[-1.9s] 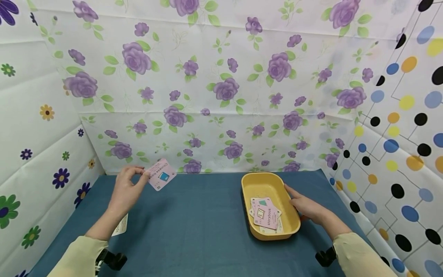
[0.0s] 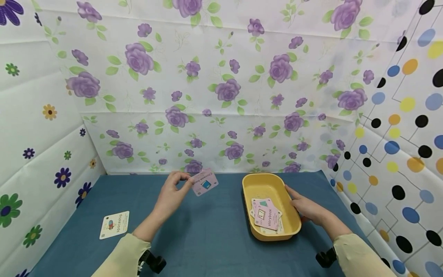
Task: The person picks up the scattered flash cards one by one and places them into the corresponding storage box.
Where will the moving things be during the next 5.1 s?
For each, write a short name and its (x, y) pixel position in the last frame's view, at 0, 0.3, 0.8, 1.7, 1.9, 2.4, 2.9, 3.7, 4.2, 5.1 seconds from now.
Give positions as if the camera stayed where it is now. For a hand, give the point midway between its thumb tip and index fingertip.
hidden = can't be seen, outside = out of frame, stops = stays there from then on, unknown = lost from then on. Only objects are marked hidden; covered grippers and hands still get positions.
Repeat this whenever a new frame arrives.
pink flash card with blue picture: (204, 182) (211, 181) (220, 182) (238, 184) (243, 185) (255, 191) (263, 201) (268, 210) stops
left hand: (192, 180) (199, 179) (208, 180) (226, 181) (230, 182) (242, 188) (252, 195) (258, 200) stops

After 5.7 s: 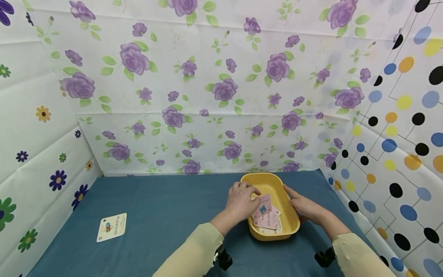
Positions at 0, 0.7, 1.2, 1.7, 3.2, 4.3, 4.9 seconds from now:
left hand: (256, 195) (256, 188) (255, 186) (247, 187) (207, 184) (177, 187) (164, 192)

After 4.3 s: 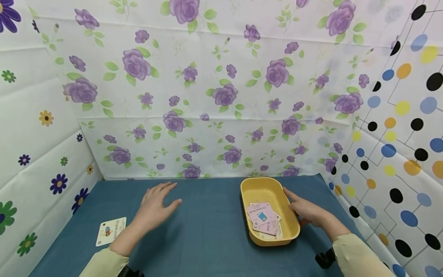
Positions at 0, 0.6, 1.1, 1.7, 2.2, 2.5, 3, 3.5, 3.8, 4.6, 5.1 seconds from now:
left hand: (177, 190) (164, 196) (152, 203) (134, 212) (122, 220) (119, 224) (115, 226) (113, 226) (111, 227) (108, 226) (106, 224)

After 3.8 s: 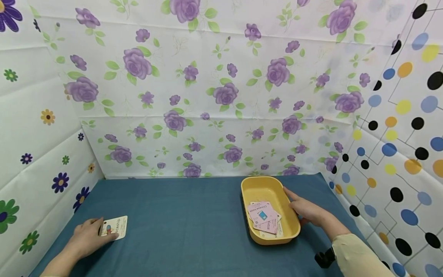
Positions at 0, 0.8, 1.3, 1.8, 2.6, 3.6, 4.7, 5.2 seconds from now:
cream spaceship flash card: (113, 229) (113, 230) (116, 230) (119, 226) (122, 220) (126, 213) (137, 202) (146, 201)

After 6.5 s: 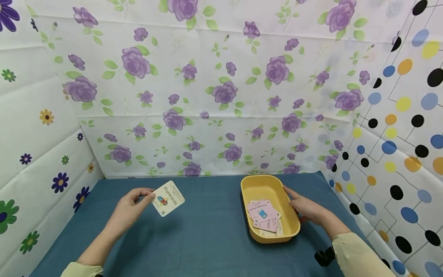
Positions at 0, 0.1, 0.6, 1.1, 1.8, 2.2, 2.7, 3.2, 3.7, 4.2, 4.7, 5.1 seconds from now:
cream spaceship flash card: (167, 199) (169, 198) (176, 199) (182, 200) (192, 199) (201, 198) (214, 198) (228, 199) (240, 199) (251, 200) (259, 201) (264, 204)
left hand: (154, 193) (156, 193) (164, 193) (168, 194) (179, 193) (187, 193) (200, 192) (213, 192) (226, 192) (238, 192) (248, 193) (252, 193)

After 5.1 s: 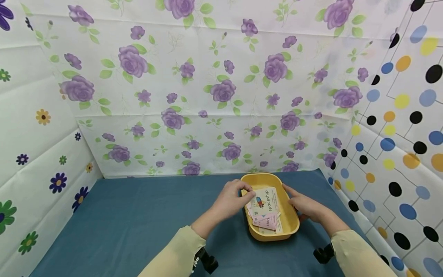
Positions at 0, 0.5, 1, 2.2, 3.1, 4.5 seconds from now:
cream spaceship flash card: (263, 202) (267, 204) (266, 207) (268, 213) (266, 213) (262, 220)
left hand: (251, 192) (255, 194) (256, 196) (259, 203) (258, 202) (259, 189)

